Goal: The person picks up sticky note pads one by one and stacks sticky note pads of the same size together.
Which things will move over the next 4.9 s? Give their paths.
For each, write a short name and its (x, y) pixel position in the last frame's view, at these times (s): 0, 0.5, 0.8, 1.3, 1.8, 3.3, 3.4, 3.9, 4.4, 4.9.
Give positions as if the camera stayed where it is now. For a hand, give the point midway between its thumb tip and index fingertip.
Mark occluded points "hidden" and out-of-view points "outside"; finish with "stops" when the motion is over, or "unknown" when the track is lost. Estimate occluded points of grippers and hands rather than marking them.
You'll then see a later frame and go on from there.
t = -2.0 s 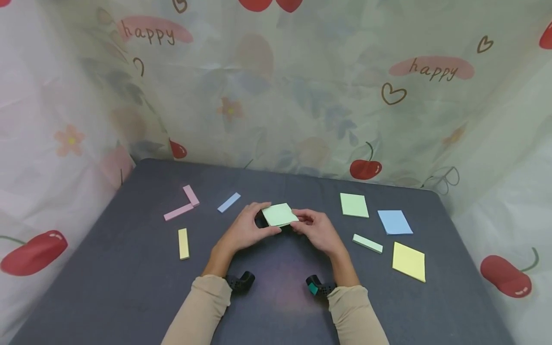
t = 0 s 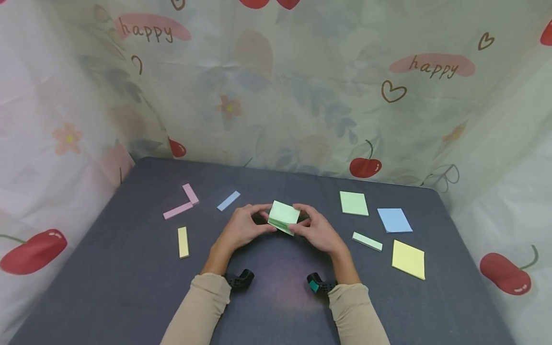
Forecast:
green square sticky note pad: (284, 217) (284, 218) (284, 218) (283, 220) (280, 224) (271, 244) stops
left hand: (274, 215) (275, 217) (275, 217) (275, 218) (270, 219) (263, 237) (263, 237) (263, 237) (264, 233) (270, 214)
right hand: (290, 214) (292, 212) (291, 213) (290, 217) (287, 224) (279, 237) (278, 238) (278, 238) (280, 233) (295, 217)

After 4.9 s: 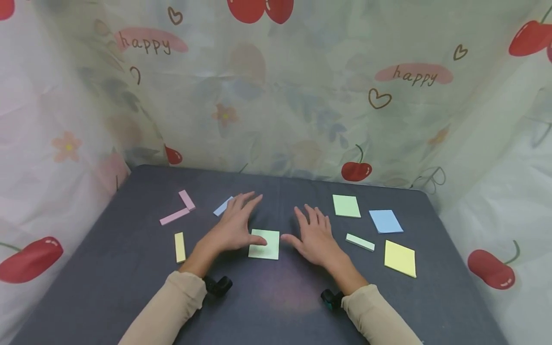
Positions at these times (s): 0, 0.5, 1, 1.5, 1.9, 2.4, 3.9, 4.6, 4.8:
right hand: (289, 219) (311, 210) (327, 204) (341, 199) (347, 200) (351, 198) (347, 204) (347, 198) (345, 198)

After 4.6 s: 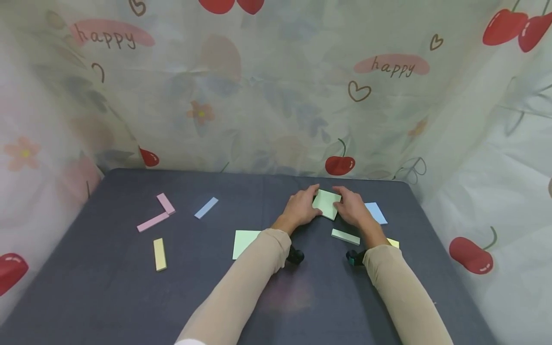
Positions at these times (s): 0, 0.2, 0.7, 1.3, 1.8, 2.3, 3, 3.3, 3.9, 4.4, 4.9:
green square sticky note pad: (327, 204) (325, 203) (322, 201) (312, 196) (301, 192) (285, 197) (267, 215) (264, 219) (268, 214) (264, 218) (262, 225)
left hand: (319, 196) (317, 195) (314, 194) (302, 190) (288, 190) (276, 192) (263, 201) (260, 202) (260, 205) (259, 206) (261, 212)
right hand: (331, 193) (329, 193) (327, 192) (318, 188) (308, 185) (294, 192) (281, 200) (275, 207) (278, 206) (275, 213) (271, 219)

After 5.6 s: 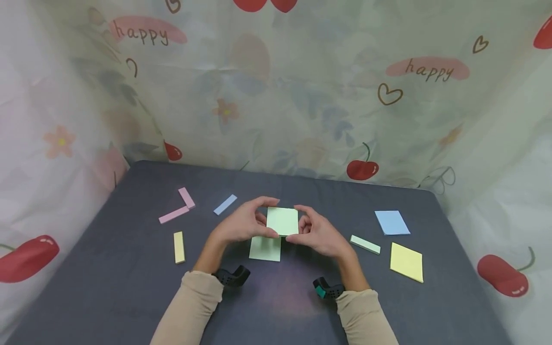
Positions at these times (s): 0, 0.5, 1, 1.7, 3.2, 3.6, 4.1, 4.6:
green square sticky note pad: (282, 221) (273, 226) (270, 228) (269, 229) (266, 244) stops
left hand: (279, 217) (269, 220) (264, 216) (262, 221) (261, 234) (263, 235) (262, 240) (261, 240)
right hand: (290, 219) (283, 223) (279, 221) (279, 225) (276, 243) (277, 244) (276, 243) (276, 231)

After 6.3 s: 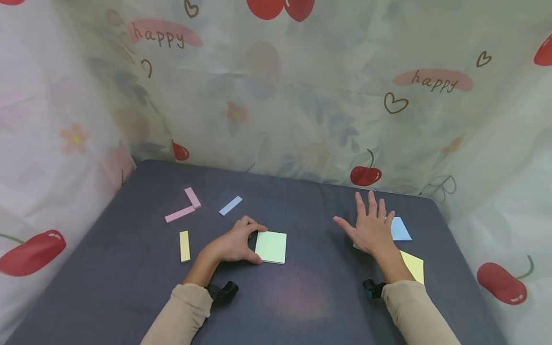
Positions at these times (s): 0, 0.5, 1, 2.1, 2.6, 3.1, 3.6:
blue square sticky note pad: (399, 229) (399, 229) (399, 229) (389, 221) (385, 222) (383, 221) (371, 217)
right hand: (345, 205) (368, 209) (385, 218) (388, 219) (388, 214) (386, 210) (374, 207)

